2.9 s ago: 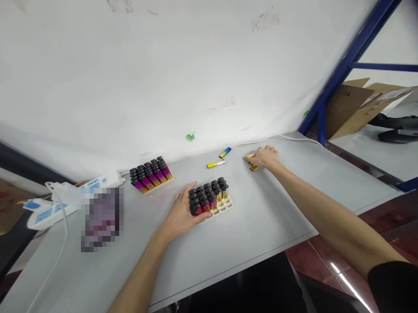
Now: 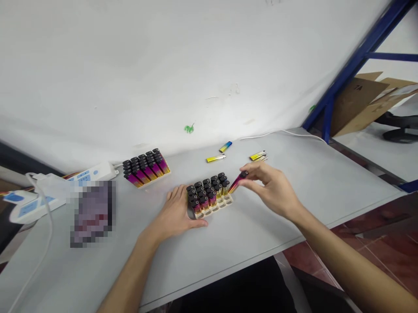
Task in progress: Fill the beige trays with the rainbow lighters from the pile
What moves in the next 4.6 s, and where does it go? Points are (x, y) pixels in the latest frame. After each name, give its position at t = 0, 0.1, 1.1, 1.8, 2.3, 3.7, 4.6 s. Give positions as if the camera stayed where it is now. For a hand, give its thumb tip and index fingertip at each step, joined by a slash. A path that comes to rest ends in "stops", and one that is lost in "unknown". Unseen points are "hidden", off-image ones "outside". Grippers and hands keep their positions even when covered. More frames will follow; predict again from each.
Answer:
beige tray of mixed-color lighters: (210, 197) (210, 198) (210, 198) (206, 198) (206, 200) (205, 188) (204, 188)
blue and yellow lighter: (226, 147) (226, 147) (232, 145) (240, 163) (246, 164) (226, 176) (223, 180)
left hand: (206, 221)/(198, 189) (206, 222)/(198, 191) (205, 224)/(197, 197) (202, 220)/(198, 194) (201, 218)/(196, 195) (202, 206)/(191, 190) (200, 206)/(189, 190)
right hand: (238, 183)/(240, 173) (232, 190)/(234, 179) (228, 147)/(231, 143) (239, 152)/(235, 160) (243, 155)/(246, 169) (227, 175)/(227, 169) (248, 162)/(255, 155)

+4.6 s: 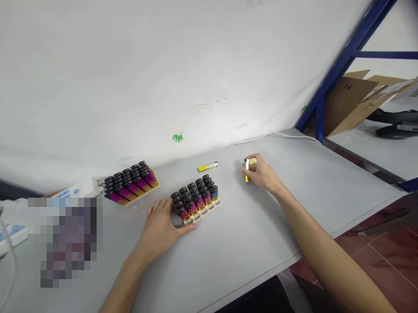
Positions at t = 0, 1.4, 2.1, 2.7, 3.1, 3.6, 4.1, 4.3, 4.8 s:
yellow and silver lighter: (248, 170) (238, 175) (213, 211) (184, 219) stops
yellow and silver lighter: (253, 162) (253, 162) (253, 162) (253, 162) (249, 161) (233, 169) (230, 168) (235, 167) (241, 169)
right hand: (242, 169)/(249, 161) (235, 165)/(242, 182) (212, 208)/(214, 204) (187, 221)/(199, 219) (245, 156)/(250, 155) (232, 173)/(227, 165) (226, 169)/(226, 170) (227, 167)/(227, 169) (238, 162)/(242, 176)

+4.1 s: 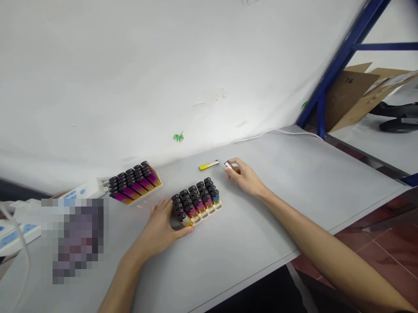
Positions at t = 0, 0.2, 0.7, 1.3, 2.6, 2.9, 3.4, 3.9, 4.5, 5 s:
yellow and silver lighter: (231, 167) (235, 166) (241, 168) (239, 169) (226, 177) (227, 174) (196, 216) (196, 214) (194, 217) (194, 217)
yellow and silver lighter: (209, 165) (209, 165) (209, 165) (209, 165) (209, 165) (209, 165) (209, 165) (209, 165) (209, 166) (229, 165)
left hand: (190, 225)/(186, 204) (191, 226)/(186, 204) (193, 227)/(185, 205) (194, 226)/(186, 205) (195, 227)/(186, 205) (194, 227)/(185, 205) (198, 226)/(176, 187) (200, 222)/(172, 185) stops
right hand: (226, 168)/(227, 168) (227, 166)/(228, 168) (239, 161)/(243, 175) (237, 161)/(241, 176) (221, 173)/(224, 174) (224, 169)/(226, 169) (194, 223)/(198, 214) (196, 219)/(202, 215) (218, 166)/(214, 158) (226, 158)/(229, 161)

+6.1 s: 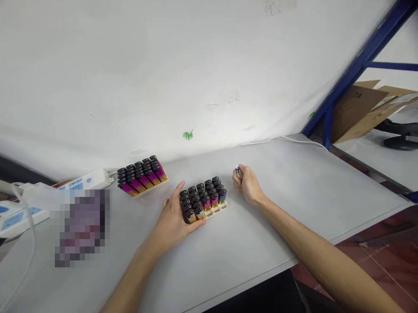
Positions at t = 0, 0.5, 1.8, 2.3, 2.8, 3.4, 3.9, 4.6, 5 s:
yellow and silver lighter: (238, 173) (235, 175) (230, 175) (229, 176) (231, 173) (230, 175) (231, 175) (229, 186) (209, 210)
right hand: (237, 164)/(242, 182) (236, 163)/(242, 183) (226, 171)/(241, 182) (229, 171)/(240, 184) (229, 168)/(242, 182) (227, 172)/(240, 182) (228, 171)/(239, 185) (229, 181)/(229, 179) (211, 213)/(208, 206)

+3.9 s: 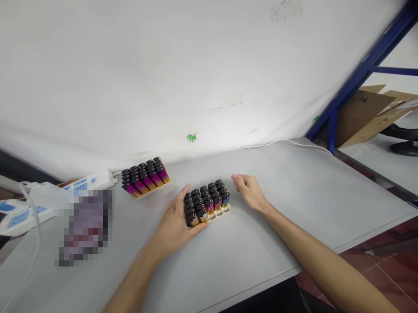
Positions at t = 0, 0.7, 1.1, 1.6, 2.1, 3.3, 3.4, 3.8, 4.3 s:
beige tray of mixed-color lighters: (207, 204) (208, 204) (207, 203) (206, 204) (207, 204) (156, 185) (152, 184) stops
yellow and silver lighter: (234, 178) (234, 188) (213, 212) (212, 211) (154, 191) stops
left hand: (204, 221)/(188, 185) (205, 223)/(188, 184) (206, 224)/(187, 184) (207, 229)/(192, 189) (205, 224)/(195, 192) unknown
right hand: (232, 174)/(243, 188) (233, 184)/(233, 182) (214, 216)/(212, 209) (223, 212)/(215, 211) (232, 202)/(226, 198) (248, 184)/(245, 185) stops

